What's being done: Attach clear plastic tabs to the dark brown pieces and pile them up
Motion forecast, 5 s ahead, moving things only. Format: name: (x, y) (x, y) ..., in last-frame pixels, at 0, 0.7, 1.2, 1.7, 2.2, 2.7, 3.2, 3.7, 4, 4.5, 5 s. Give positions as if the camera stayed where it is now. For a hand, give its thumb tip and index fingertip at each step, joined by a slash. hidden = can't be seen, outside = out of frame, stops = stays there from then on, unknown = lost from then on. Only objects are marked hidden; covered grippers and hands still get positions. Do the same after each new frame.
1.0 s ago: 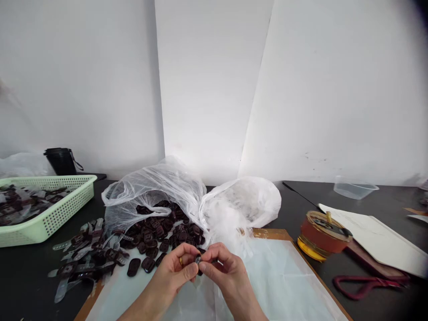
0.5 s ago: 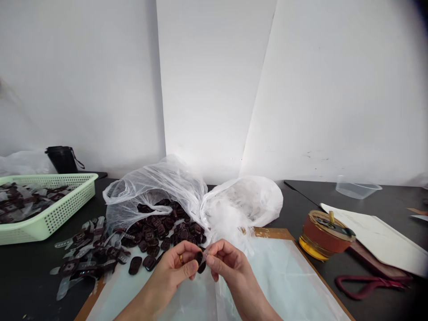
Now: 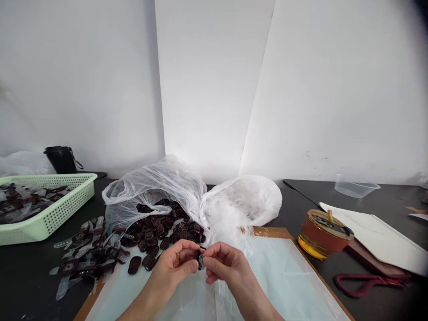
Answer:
dark brown piece with clear plastic tab: (201, 261) (202, 264) (203, 266) (205, 269) (205, 271) (207, 271) (206, 270) (203, 270) (201, 268) (199, 267) (198, 263)
left hand: (201, 261)/(200, 251) (204, 270)/(203, 258) (205, 272)/(205, 261) (207, 273)/(205, 262) (206, 272)/(203, 261) (208, 275)/(206, 264) (207, 277)/(205, 265) (205, 278)/(206, 265) (198, 276)/(205, 263) (196, 277)/(203, 269) (198, 269)/(203, 263)
right hand: (202, 257)/(205, 259) (202, 264)/(211, 260) (204, 266)/(213, 259) (207, 271)/(212, 260) (207, 272)/(213, 261) (209, 276)/(211, 264) (208, 275)/(210, 264) (204, 274)/(206, 262) (204, 267)/(202, 259) (201, 263)/(200, 261) (202, 259)/(199, 264)

